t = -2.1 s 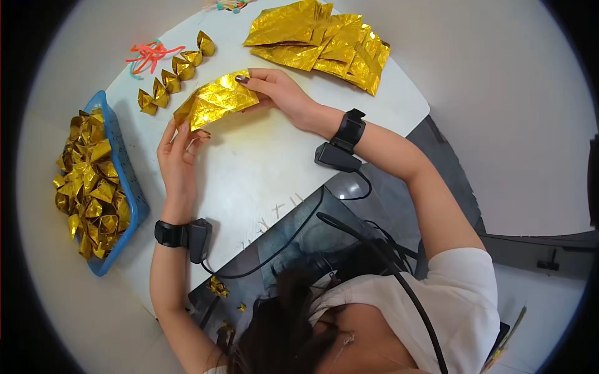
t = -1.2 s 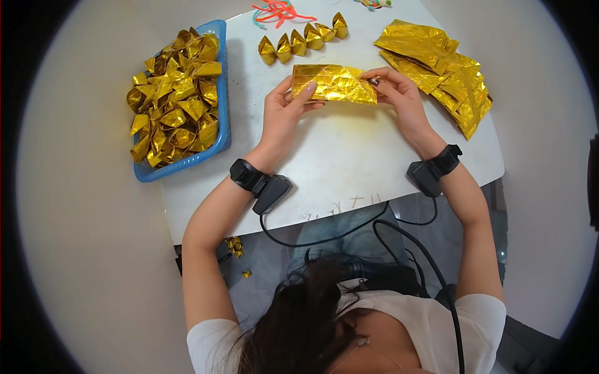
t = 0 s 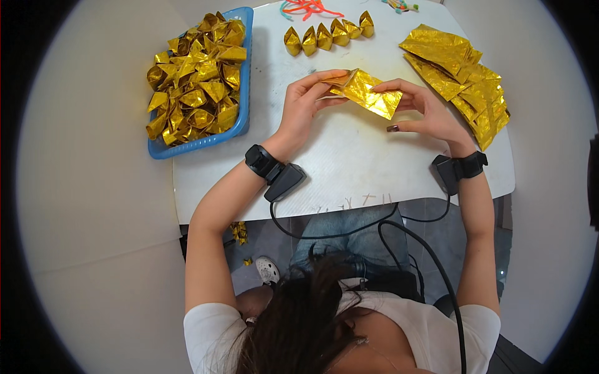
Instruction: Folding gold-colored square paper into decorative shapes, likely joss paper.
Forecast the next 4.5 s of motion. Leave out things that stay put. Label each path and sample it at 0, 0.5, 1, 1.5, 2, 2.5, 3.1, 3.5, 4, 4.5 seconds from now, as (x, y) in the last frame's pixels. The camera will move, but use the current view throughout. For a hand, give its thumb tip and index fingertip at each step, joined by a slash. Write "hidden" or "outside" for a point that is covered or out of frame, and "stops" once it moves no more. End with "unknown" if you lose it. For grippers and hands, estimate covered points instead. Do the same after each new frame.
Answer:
gold foil paper folded into an ingot: (367, 93) (369, 103) (363, 93) (361, 93) (366, 97) (363, 90) (365, 90) (373, 98) (376, 104) (378, 88)
left hand: (329, 83)/(343, 73) (347, 94)/(351, 74) (345, 91)/(350, 77) (349, 94)/(350, 79) (350, 96)/(351, 83) (345, 92)/(347, 83) (353, 100)/(346, 70) (355, 102)/(363, 90) (358, 111)/(367, 96) (372, 92)/(378, 74)
right hand: (395, 114)/(378, 95) (400, 119)/(384, 111) (386, 104)/(383, 100) (385, 111)/(379, 95) (387, 102)/(386, 84) (384, 94)/(386, 87) (386, 94)/(379, 72) (408, 109)/(388, 82) (398, 111)/(394, 110) (394, 79)/(394, 64)

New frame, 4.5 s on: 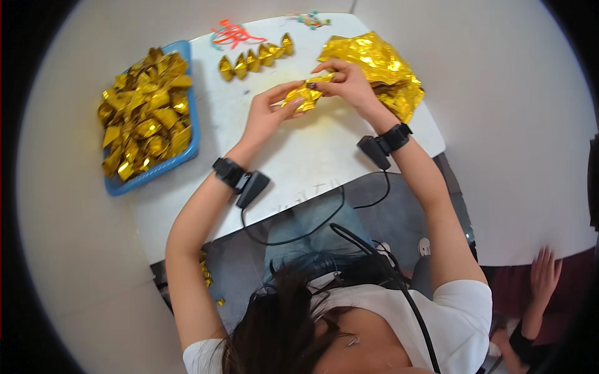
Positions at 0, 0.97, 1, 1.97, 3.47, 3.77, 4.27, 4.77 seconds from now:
gold foil paper folded into an ingot: (304, 96) (279, 100) (279, 100) (277, 99) (280, 95) (282, 93) (276, 96) (276, 98)
left hand: (300, 101)/(302, 85) (284, 106)/(287, 97) (284, 107)/(287, 98) (288, 107)/(279, 86) (272, 101)/(262, 81) (267, 96)/(263, 79) (265, 100)/(264, 83) (256, 91)/(257, 81)
right hand: (316, 85)/(314, 74) (293, 95)/(299, 87) (292, 95)/(298, 88) (304, 80)/(296, 76) (295, 98)/(291, 89) (299, 94)/(292, 84) (302, 97)/(290, 93) (297, 99)/(284, 94)

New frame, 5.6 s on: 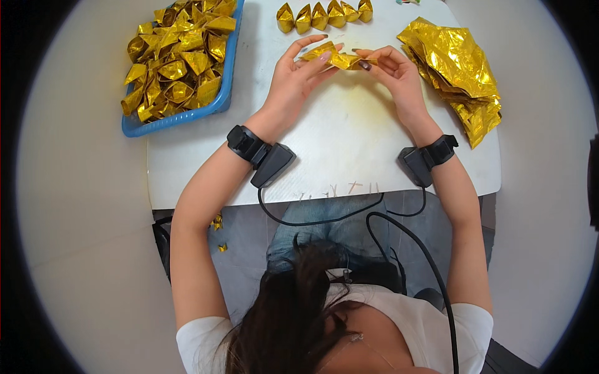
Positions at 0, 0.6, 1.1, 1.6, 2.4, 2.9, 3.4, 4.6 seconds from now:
gold foil paper folded into an ingot: (338, 59) (340, 61) (349, 59) (348, 58) (347, 65) (345, 68) (348, 67) (349, 56)
left hand: (326, 57)/(327, 39) (326, 68)/(328, 49) (330, 66)/(333, 54) (322, 65)/(328, 53) (332, 63)/(325, 35) (335, 70)/(325, 37) (334, 69)/(325, 35) (309, 63)/(314, 60)
right hand: (367, 68)/(368, 59) (364, 80)/(358, 64) (375, 67)/(371, 53) (373, 66)/(371, 58) (362, 72)/(356, 62) (363, 73)/(357, 63) (371, 65)/(358, 54) (384, 69)/(380, 63)

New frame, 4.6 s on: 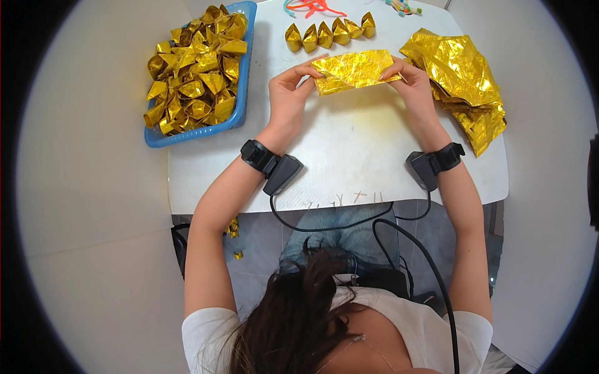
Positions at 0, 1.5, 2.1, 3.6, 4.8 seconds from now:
gold foil paper folded into an ingot: (354, 71) (359, 97) (345, 98) (343, 83) (353, 79)
left hand: (317, 80)/(321, 77) (344, 88)/(346, 75) (328, 77)/(328, 70) (339, 89)/(341, 75) (338, 86)/(338, 78)
right hand: (388, 82)/(383, 77) (367, 87)/(358, 80) (365, 94)/(348, 84) (368, 85)/(364, 76) (372, 88)/(364, 77)

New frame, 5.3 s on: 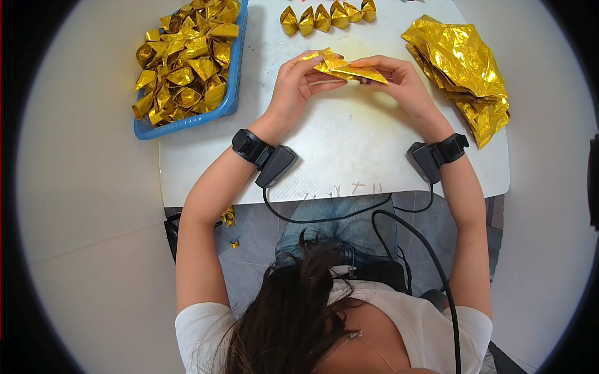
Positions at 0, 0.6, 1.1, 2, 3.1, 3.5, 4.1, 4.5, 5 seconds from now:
gold foil paper folded into an ingot: (343, 68) (348, 72) (359, 66) (347, 79) (352, 62) (352, 67) (351, 69) (351, 70) (348, 74)
left hand: (319, 56)/(335, 55) (337, 80)/(346, 71) (350, 87)/(357, 61) (349, 83)/(349, 57) (343, 76)/(338, 66) (348, 82)/(336, 60) (350, 87)/(343, 75) stops
right hand: (370, 85)/(354, 64) (378, 70)/(368, 61) (377, 67)/(374, 47) (366, 79)/(358, 64) (370, 71)/(362, 57) (367, 74)/(360, 56) (361, 79)/(362, 70) (361, 78)/(362, 74) (358, 82)/(360, 76)

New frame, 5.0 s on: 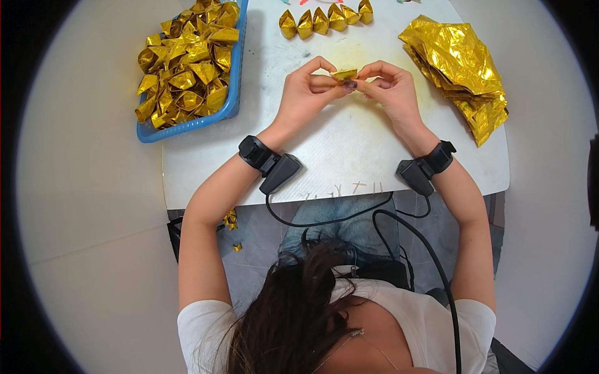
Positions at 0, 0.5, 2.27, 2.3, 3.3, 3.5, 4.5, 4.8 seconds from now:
gold foil paper folded into an ingot: (344, 76) (338, 91) (439, 12) (441, 8) (267, 2) stops
flat gold foil sheet: (454, 54) (454, 54) (454, 54) (454, 54) (465, 48) (478, 43) (450, 48) (436, 55)
left hand: (348, 87)/(338, 80) (348, 94)/(336, 84) (336, 63)/(344, 50) (333, 60)/(342, 49) (414, 72)/(427, 85) unknown
right hand: (356, 83)/(357, 77) (354, 93)/(359, 82) (434, 29)/(435, 23) (448, 24)/(449, 20) (451, 59)/(451, 47) (460, 80)/(463, 60) (452, 70)/(443, 57) (440, 71)/(430, 60)

